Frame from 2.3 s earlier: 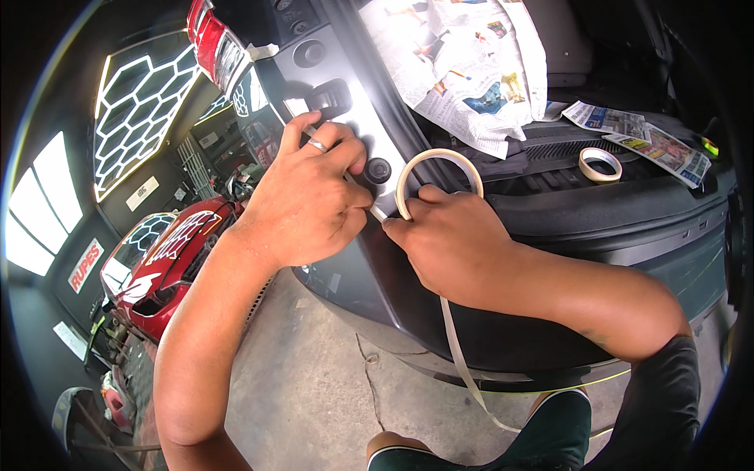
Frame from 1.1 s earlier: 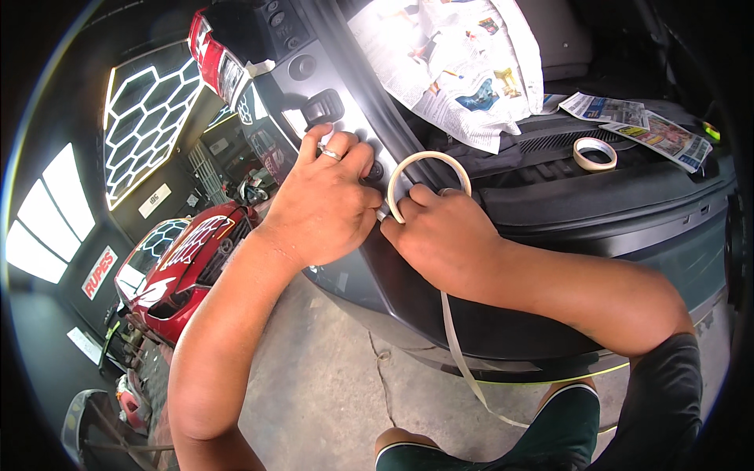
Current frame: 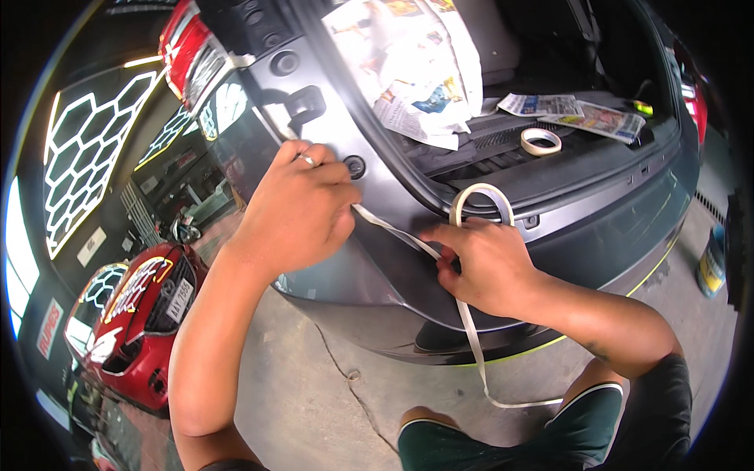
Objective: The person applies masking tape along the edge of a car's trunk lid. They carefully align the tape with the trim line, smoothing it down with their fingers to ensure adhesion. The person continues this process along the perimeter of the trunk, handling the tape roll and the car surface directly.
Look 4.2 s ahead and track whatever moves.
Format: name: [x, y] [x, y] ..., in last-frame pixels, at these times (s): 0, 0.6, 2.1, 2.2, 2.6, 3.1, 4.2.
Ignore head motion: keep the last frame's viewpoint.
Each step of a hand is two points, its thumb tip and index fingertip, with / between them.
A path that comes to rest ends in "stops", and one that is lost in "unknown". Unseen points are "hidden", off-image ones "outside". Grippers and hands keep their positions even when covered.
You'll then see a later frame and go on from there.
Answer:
cream masking tape roll: [482, 214] [471, 202] [440, 217] stops
long strip of masking tape: [448, 271] [444, 275] [434, 288] stops
left hand: [336, 213]/[345, 203] [332, 230]/[352, 215] [340, 230]/[354, 220] [341, 230]/[355, 220] [336, 222]/[351, 210] [353, 239]/[370, 229] [353, 218]/[355, 215]
right hand: [450, 267]/[429, 240] [450, 263]/[431, 242] [439, 270]/[427, 257] [437, 270]/[425, 256] [438, 267]/[428, 255] stops

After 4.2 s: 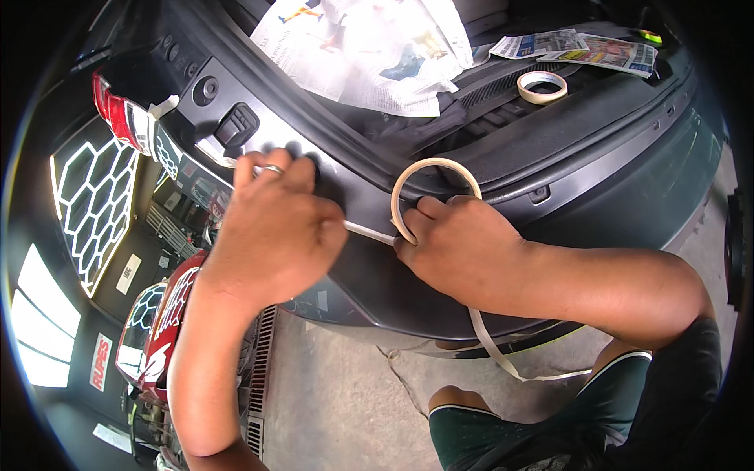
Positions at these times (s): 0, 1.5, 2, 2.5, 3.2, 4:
cream masking tape roll: [436, 198] [450, 186] [684, 336] [672, 386] [571, 226] [511, 185]
long strip of masking tape: [445, 273] [470, 252] [470, 303] [470, 303] [470, 303] [501, 289]
left hand: [321, 228]/[329, 220] [309, 202]/[301, 193] [352, 277]/[343, 247] [357, 296]/[334, 265] [380, 337]/[343, 276] [577, 315]/[549, 323]
right hand: [440, 261]/[430, 248] [450, 255]/[426, 239] [641, 337]/[645, 311] [629, 375]/[644, 356] [492, 334]/[522, 292] [488, 273]/[463, 246]

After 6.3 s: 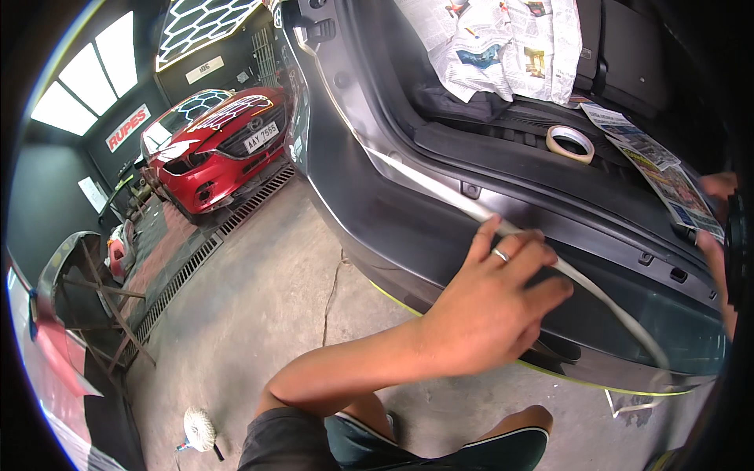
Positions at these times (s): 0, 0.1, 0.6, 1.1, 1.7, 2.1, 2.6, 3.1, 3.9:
cream masking tape roll: hidden [677, 201] [434, 148] [423, 144] [422, 149] [422, 145] [426, 150] [427, 157] [425, 157]
long strip of masking tape: [530, 245] [498, 236] [403, 230] [417, 240] [418, 245] [420, 241] [419, 246] [428, 251] [423, 254]
left hand: [528, 313]/[566, 289] [482, 313]/[497, 301] [330, 120]/[340, 116] [334, 125]/[350, 126] [343, 132]/[353, 135] [348, 136]/[356, 137] [349, 140]/[359, 141] [353, 143]/[364, 145] [358, 145]/[365, 145]
right hand: [698, 236]/[701, 193] [610, 220]/[613, 205] [375, 188]/[392, 178] [390, 180]/[385, 167] [390, 180]/[387, 164] [391, 179]/[391, 170] [390, 185]/[394, 180] [395, 189]/[395, 183] [394, 191]/[394, 183]

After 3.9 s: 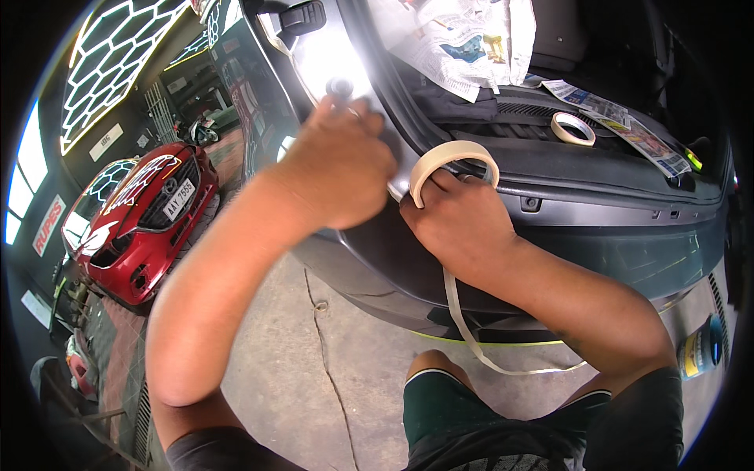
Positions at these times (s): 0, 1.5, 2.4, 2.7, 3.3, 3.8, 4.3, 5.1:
cream masking tape roll: [454, 173] [503, 195] [484, 195] [479, 189] [475, 190] [475, 191] [476, 191] [497, 190]
long strip of masking tape: [449, 278] [460, 287] [467, 292] [478, 300] [475, 297] [477, 300] [478, 298] [501, 302]
left hand: [373, 174]/[372, 173] [372, 188]/[384, 190] [367, 192]/[384, 194] [369, 193]/[383, 195] [385, 198]/[397, 199] [383, 201]/[395, 206] [365, 180]/[377, 183] [385, 206]/[399, 211]
right hand: [425, 222]/[420, 212] [444, 259]/[448, 244] [451, 251]/[439, 235] [453, 250]/[449, 238] [448, 239]/[427, 223] [447, 239]/[430, 221] [447, 240]/[439, 228] [471, 249]/[458, 231]

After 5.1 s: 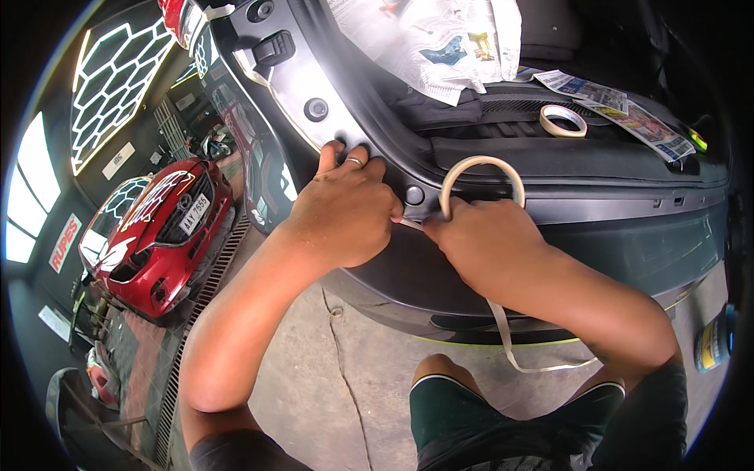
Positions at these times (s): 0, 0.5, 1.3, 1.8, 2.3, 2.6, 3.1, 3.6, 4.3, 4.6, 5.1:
cream masking tape roll: [483, 192] [522, 183] [519, 197] [522, 199] [506, 227] [516, 203] [517, 190] [519, 193] [525, 194] [532, 181] [521, 200]
long strip of masking tape: [492, 304] [476, 291] [527, 277] [538, 287] [533, 291] [547, 292] [544, 286] [543, 285] [540, 286] [538, 279] [549, 287]
left hand: [373, 216]/[388, 219] [377, 210]/[390, 218] [377, 214]/[386, 222] [370, 215]/[388, 219] [369, 214]/[381, 223] [366, 214]/[389, 220] [374, 216]/[392, 220] [357, 205]/[368, 205] [384, 223]/[389, 217] [386, 232]/[399, 225] [378, 237]/[397, 227]
right hand: [460, 253]/[447, 235] [459, 256]/[480, 246] [503, 258]/[498, 245] [511, 265]/[506, 251] [507, 264]/[504, 251] [515, 256]/[510, 246] [510, 243]/[502, 233] [507, 243]/[498, 232] [510, 239]/[491, 229] [509, 223]/[494, 209] [513, 250]/[511, 238]

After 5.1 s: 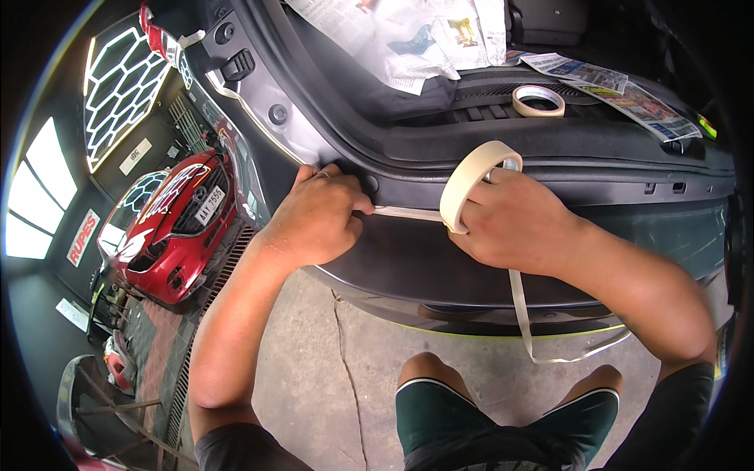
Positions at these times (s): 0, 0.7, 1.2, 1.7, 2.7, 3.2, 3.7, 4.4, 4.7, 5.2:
cream masking tape roll: [481, 185] [462, 199] [479, 176] [478, 182] [475, 179] [485, 163] [485, 183] [484, 184] [489, 173] [573, 160]
long strip of masking tape: [515, 278] [519, 289] [509, 279] [513, 278] [508, 276] [513, 273] [517, 280] [516, 281] [522, 279] [483, 299]
left hand: [341, 224]/[363, 214] [351, 222]/[363, 219] [351, 220]/[367, 215] [351, 220]/[368, 215] [359, 221]/[376, 213] [363, 222]/[379, 213] [372, 221]/[389, 214] [399, 226]/[420, 219] [386, 219]/[402, 211] [404, 225]/[410, 213]
right hand: [472, 237]/[471, 225] [468, 243]/[464, 231] [472, 230]/[470, 219] [478, 233]/[475, 221] [475, 232]/[474, 222] [474, 223]/[470, 213] [482, 231]/[476, 223] [480, 233]/[476, 219] [486, 226]/[486, 218] [505, 241]/[539, 234]

